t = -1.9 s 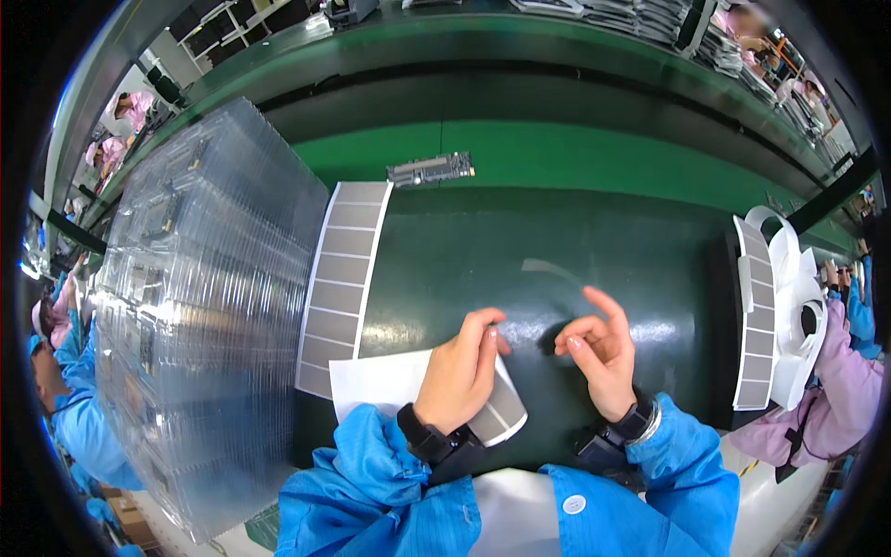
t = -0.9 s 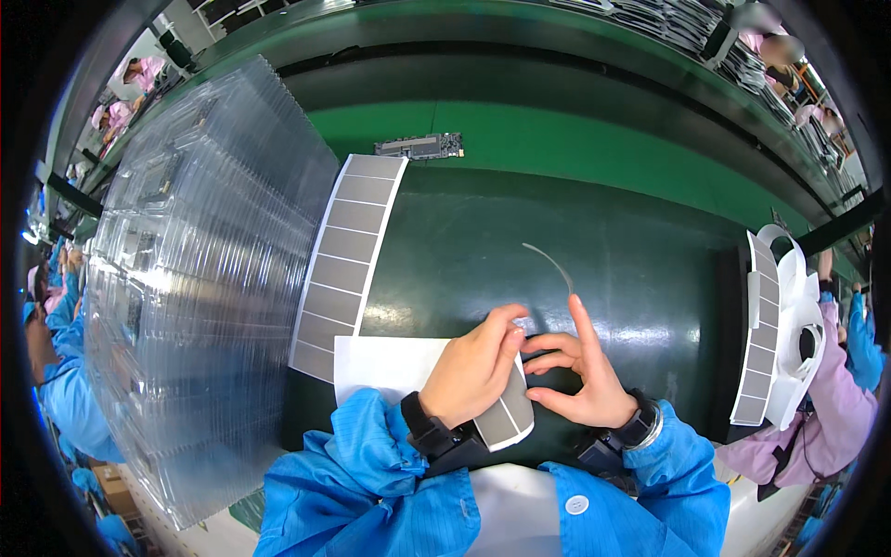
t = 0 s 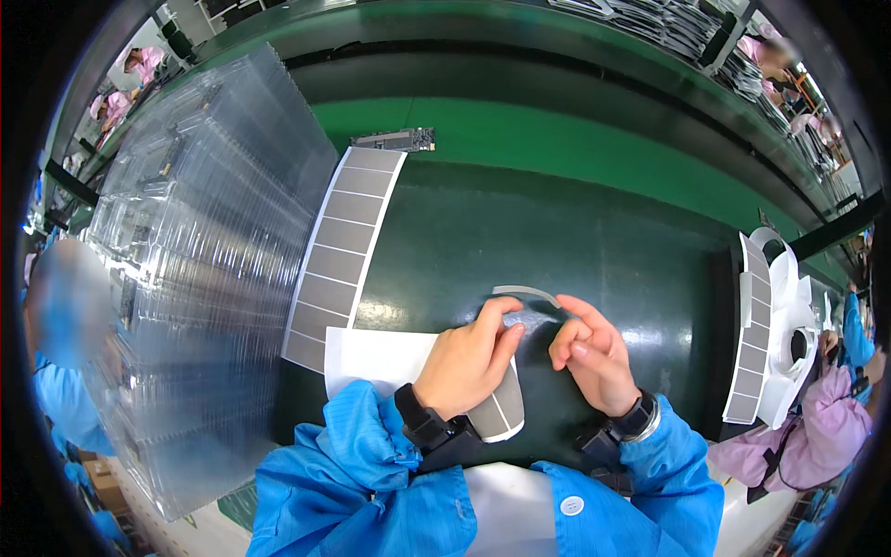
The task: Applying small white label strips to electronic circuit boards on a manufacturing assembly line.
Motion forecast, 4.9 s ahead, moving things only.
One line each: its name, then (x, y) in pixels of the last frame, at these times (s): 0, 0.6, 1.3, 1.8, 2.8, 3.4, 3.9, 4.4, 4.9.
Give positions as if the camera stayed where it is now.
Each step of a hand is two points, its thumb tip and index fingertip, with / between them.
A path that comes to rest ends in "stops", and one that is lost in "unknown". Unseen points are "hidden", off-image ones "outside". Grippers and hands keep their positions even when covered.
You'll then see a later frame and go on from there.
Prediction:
thin grey label strip: (526, 290) (527, 297) (530, 326) (531, 314) (515, 282) (525, 281) (537, 261) (546, 258) (545, 260)
white backing sheet with grey labels: (412, 365) (415, 363) (416, 359) (413, 362) (415, 360) (423, 350) (423, 348) (423, 338) (421, 333)
left hand: (516, 331)/(513, 305) (498, 313)/(500, 292) (514, 326)/(504, 309) (504, 316)/(503, 305) (497, 311)/(494, 284) (487, 303)/(483, 260) (478, 326)/(473, 273) (483, 352)/(472, 287) (480, 356)/(475, 293)
right hand: (573, 346)/(557, 297) (587, 328)/(554, 311) (568, 345)/(553, 336) (575, 342)/(557, 315) (544, 380)/(542, 297) (525, 401)/(551, 296) (538, 376)/(565, 288) (547, 371)/(573, 286) (548, 373)/(573, 288)

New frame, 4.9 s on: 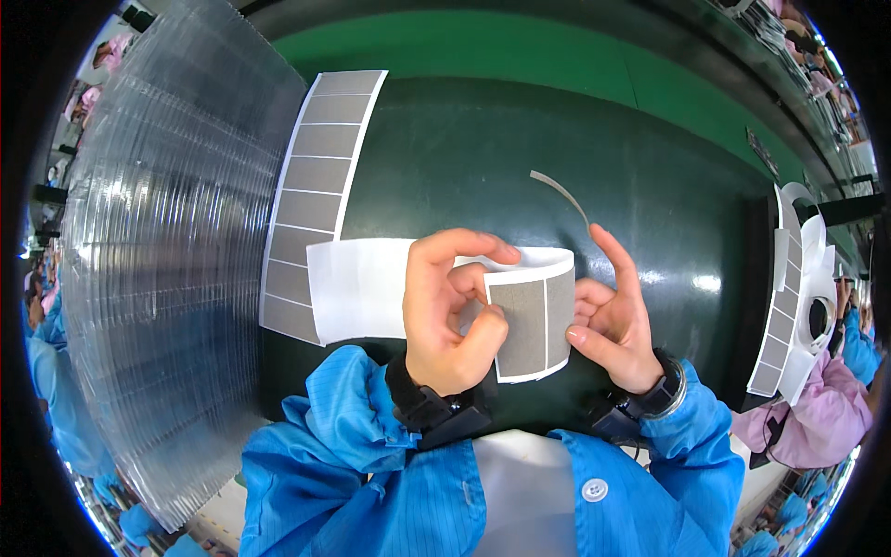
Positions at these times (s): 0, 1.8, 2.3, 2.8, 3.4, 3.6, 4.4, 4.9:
thin grey label strip: (564, 191) (590, 183) (526, 158) (471, 150) (734, 81) (718, 65) (703, 58) (503, 276)
white backing sheet with grey labels: (411, 285) (420, 277) (369, 274) (341, 290) (368, 302) (367, 304) (367, 309) (365, 320)
narrow circuit board with silver shields: (760, 150) (760, 150) (760, 150) (760, 150) (729, 127) (726, 123) (715, 107) (580, 313)
left hand: (485, 313)/(476, 235) (498, 287)/(502, 228) (469, 230)/(466, 189) (441, 199)/(443, 182) (482, 233)/(484, 227) (482, 235)/(484, 230) (493, 243)/(496, 234) (496, 257)/(495, 240)
right hand: (567, 330)/(596, 226) (566, 294)/(620, 214) (500, 260)/(557, 182) (461, 267)/(501, 170) (689, 117)/(740, 94) (689, 112)/(733, 75) (701, 122)/(712, 73) (535, 331)/(509, 300)

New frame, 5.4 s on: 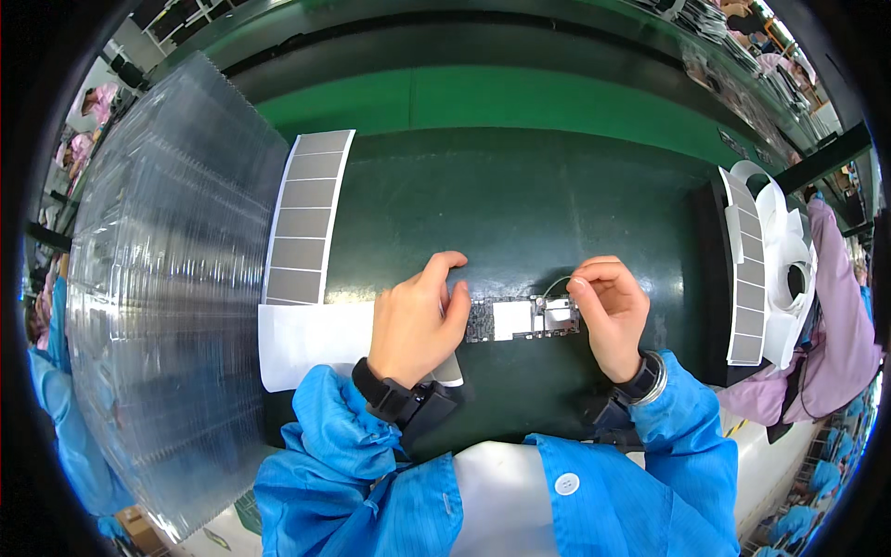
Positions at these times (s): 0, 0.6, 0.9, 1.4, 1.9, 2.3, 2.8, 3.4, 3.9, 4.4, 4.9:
thin grey label strip: (555, 283) (526, 280) (579, 202) (483, 205) (470, 267) (505, 280) (508, 272) (507, 273) (506, 264) (509, 267) (514, 269)
white backing sheet with grey labels: (358, 341) (366, 329) (358, 368) stops
narrow circuit board with silver shields: (521, 319) (521, 318) (525, 319) (508, 263) (514, 320) (518, 323) (518, 323) (520, 318) (519, 314) (519, 308) (521, 302)
left hand: (462, 284)/(461, 263) (491, 318)/(489, 291) (496, 320)/(471, 300) (475, 305)/(468, 301) (449, 287)/(453, 273) (461, 300)/(466, 297) (476, 298)/(467, 306) (473, 327)/(463, 335) stops
right hand: (570, 284)/(576, 276) (569, 317)/(566, 307) (563, 315)/(604, 248) (503, 304)/(527, 212) (524, 331)/(523, 272) (548, 303)/(548, 294) (549, 311)/(548, 303) (542, 319)/(546, 308) stops

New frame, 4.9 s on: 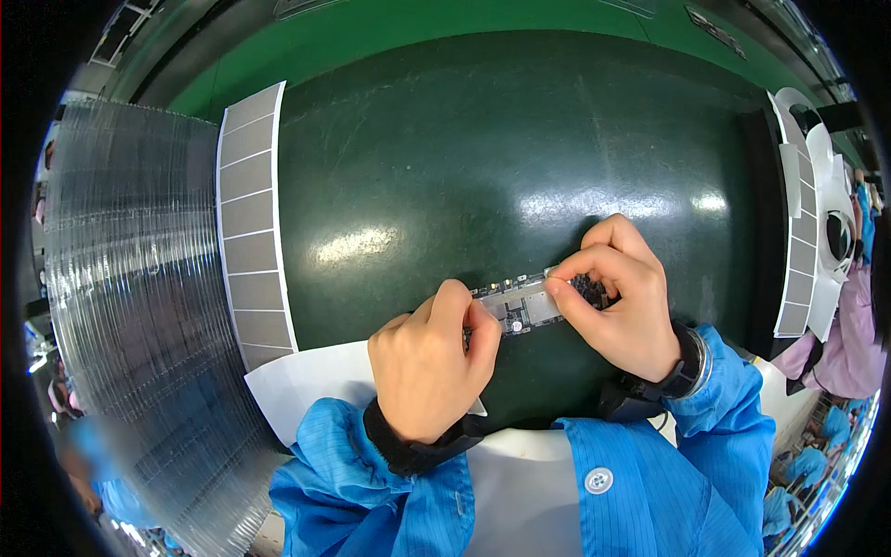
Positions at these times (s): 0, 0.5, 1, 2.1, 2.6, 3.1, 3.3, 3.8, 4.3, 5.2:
thin grey label strip: (512, 295) (536, 309) (548, 360) outside stops
narrow circuit board with silver shields: (532, 301) (544, 308) (549, 336) outside stops
narrow circuit board with silver shields: (714, 32) (714, 32) (714, 32) (691, 12) (679, 16) (601, 163) (548, 276) (511, 309) (523, 323) (523, 323)
left hand: (471, 307)/(462, 320) (470, 300)/(459, 317) (443, 278)/(418, 291) (462, 290)/(439, 300) (464, 289)/(440, 297) (423, 284)/(434, 271) (415, 277)/(428, 262) (397, 265)/(412, 243) (404, 276)/(419, 248) (463, 289)/(457, 273)
right hand: (560, 287)/(566, 275) (556, 280)/(576, 275) (572, 272)/(570, 259) (657, 9)/outside (676, 30)/(675, 3) (594, 181)/(597, 176) (564, 291)/(542, 283) (515, 343)/(508, 312) (452, 347)/(446, 332) (593, 274)/(599, 267)

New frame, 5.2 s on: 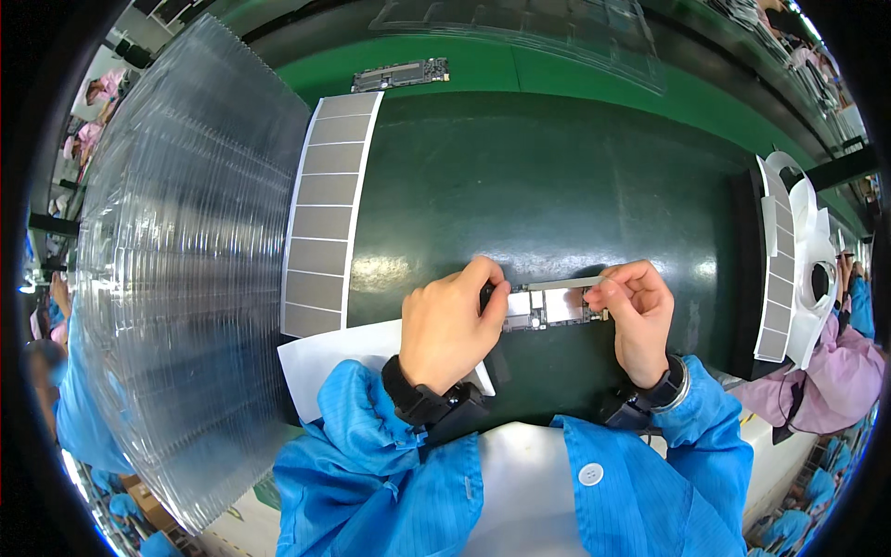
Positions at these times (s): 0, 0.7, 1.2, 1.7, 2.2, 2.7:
thin grey label strip: (557, 284) (550, 298) (541, 302) stops
left hand: (500, 286)/(497, 273) (514, 294)/(499, 303) (511, 301)/(492, 314) stops
right hand: (603, 284)/(608, 280) (577, 306)/(589, 298) (572, 303)/(584, 301) stops

